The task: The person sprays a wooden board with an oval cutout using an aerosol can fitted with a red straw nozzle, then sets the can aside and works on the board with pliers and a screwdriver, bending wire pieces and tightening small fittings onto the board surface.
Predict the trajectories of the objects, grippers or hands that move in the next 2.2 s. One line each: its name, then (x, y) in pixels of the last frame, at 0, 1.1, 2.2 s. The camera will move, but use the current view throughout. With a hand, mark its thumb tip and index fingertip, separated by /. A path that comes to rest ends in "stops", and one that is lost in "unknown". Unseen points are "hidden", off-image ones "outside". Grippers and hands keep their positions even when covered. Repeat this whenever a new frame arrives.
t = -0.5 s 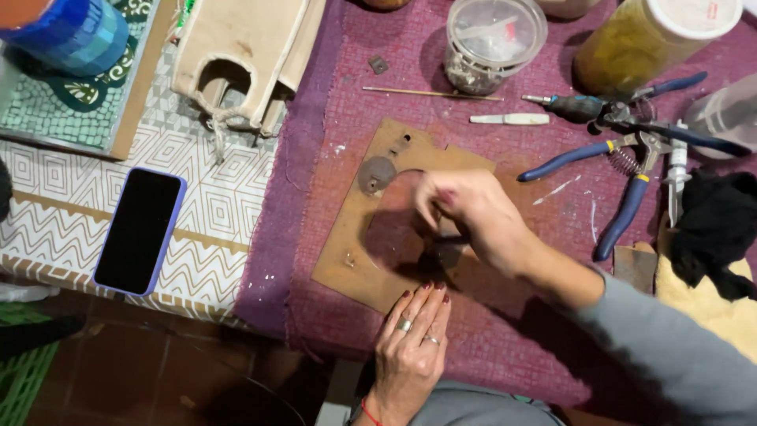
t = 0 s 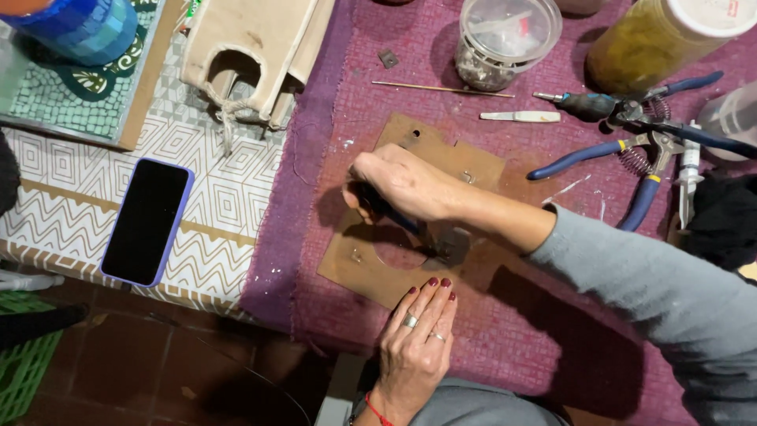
right hand: (358, 164)/(362, 214) (323, 188)/(362, 224) (358, 246)/(404, 258)

